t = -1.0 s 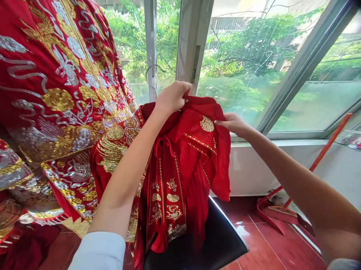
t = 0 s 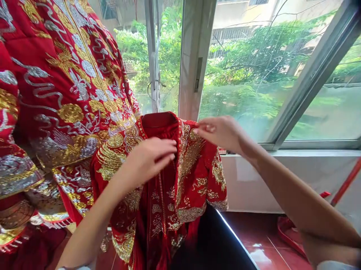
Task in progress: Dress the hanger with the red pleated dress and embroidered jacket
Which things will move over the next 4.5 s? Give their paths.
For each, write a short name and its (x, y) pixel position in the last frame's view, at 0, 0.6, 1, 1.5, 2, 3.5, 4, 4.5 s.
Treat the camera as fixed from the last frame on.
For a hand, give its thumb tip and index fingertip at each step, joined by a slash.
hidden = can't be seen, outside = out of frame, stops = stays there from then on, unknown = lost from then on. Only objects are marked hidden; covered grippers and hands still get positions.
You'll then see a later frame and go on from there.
red jacket with gold phoenix embroidery: (186, 169) (170, 170) (174, 178) (174, 170) (178, 174) (168, 169) (171, 175) (169, 167)
left hand: (171, 153)/(174, 151) (139, 108)/(135, 121) (133, 127)/(129, 138) (146, 186)/(134, 179) (140, 193)/(135, 189) unknown
right hand: (192, 133)/(191, 133) (179, 114)/(189, 122) (199, 128)/(192, 134) (171, 186)/(180, 173) (180, 203)/(180, 187) (155, 199)/(161, 204) (159, 205)/(169, 211) (151, 180)/(154, 186)

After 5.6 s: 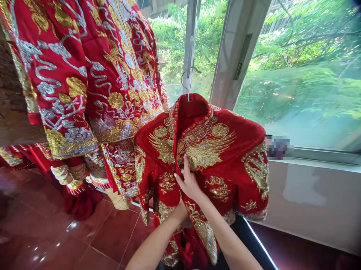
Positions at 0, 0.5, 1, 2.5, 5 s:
red jacket with gold phoenix embroidery: (195, 161) (191, 155) (193, 158) (192, 152) (190, 153)
left hand: (198, 199)/(193, 187) (193, 192)/(191, 187) (163, 211)/(163, 216) (185, 223)/(182, 223) unknown
right hand: (177, 175)/(183, 155) (181, 171)/(178, 159) (209, 218)/(221, 216) (197, 225)/(202, 230) (185, 214)/(186, 223)

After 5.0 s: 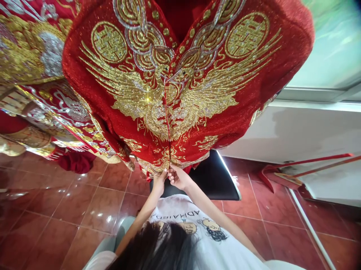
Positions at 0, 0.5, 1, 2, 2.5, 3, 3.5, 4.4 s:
right hand: (169, 163)/(170, 170) (169, 166)/(171, 172) (168, 172)/(169, 174) (168, 168)/(170, 171) (170, 152)/(172, 156) (168, 148)/(168, 154) (168, 137)/(167, 143) (175, 117)/(175, 116)

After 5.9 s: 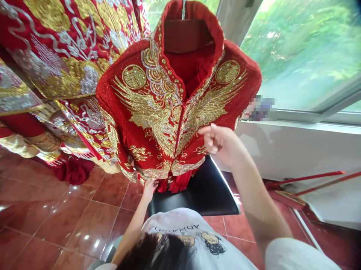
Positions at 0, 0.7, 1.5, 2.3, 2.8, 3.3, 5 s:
red jacket with gold phoenix embroidery: (178, 120) (178, 121) (178, 124) (178, 119) (171, 121) (167, 121) (152, 125)
left hand: (155, 177)/(154, 178) (135, 165)/(137, 165) (179, 101)/(174, 112) (187, 103)/(181, 119) (173, 158)/(172, 165) (180, 172)/(179, 182) (170, 174)/(169, 183)

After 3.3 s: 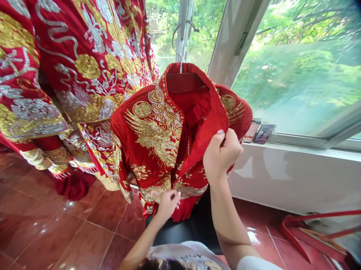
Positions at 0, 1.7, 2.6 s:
red jacket with gold phoenix embroidery: (169, 143) (156, 143) (187, 147)
left hand: (181, 194)/(179, 205) (171, 196)/(170, 207) unknown
right hand: (221, 132)/(215, 145) (184, 191)/(187, 190) (227, 163)/(264, 157)

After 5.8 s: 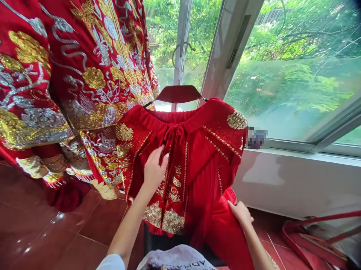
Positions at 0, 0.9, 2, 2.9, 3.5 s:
red pleated dress: (183, 165) (185, 175) (184, 177) (184, 171) (183, 183)
left hand: (165, 156)/(165, 151) (175, 147)/(173, 142) (169, 136)/(170, 132) (171, 156)/(169, 152) (170, 155)/(168, 162)

